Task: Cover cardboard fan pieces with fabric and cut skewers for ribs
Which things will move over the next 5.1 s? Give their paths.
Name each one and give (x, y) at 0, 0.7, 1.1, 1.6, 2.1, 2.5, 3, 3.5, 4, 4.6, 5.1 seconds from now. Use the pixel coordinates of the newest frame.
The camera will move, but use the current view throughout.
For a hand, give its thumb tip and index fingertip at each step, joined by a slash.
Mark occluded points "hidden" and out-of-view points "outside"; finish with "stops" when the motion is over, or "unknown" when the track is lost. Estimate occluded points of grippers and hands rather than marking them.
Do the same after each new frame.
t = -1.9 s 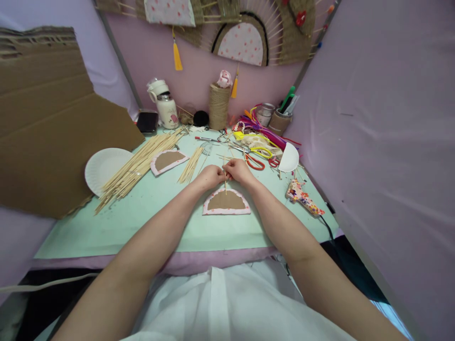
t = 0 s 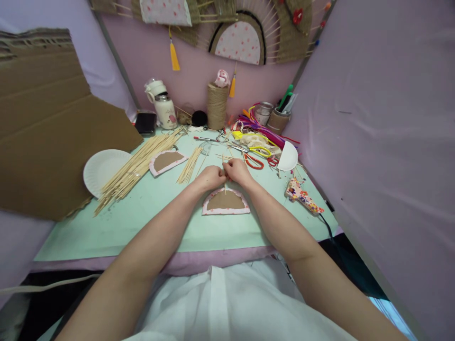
short wooden stick piece: hidden hidden hidden hidden hidden hidden hidden hidden (277, 172) (287, 160) (230, 190)
right hand: (224, 164)/(225, 173) (223, 167)/(225, 174) (223, 171)/(225, 177) (226, 174)/(225, 174) (224, 175)/(225, 172) (226, 173)/(226, 171) (234, 190)/(230, 188) (280, 172)/(279, 173) (280, 172)/(281, 167) (289, 164)/(287, 167) (245, 191)/(236, 192)

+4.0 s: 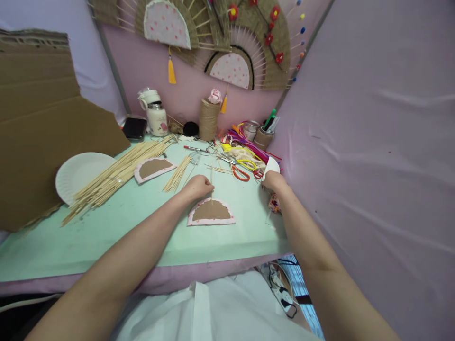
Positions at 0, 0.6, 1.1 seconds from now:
short wooden stick piece: (262, 186) (271, 174) (218, 201)
right hand: (265, 186)/(266, 181) (272, 178)/(271, 181) (232, 202)/(223, 203)

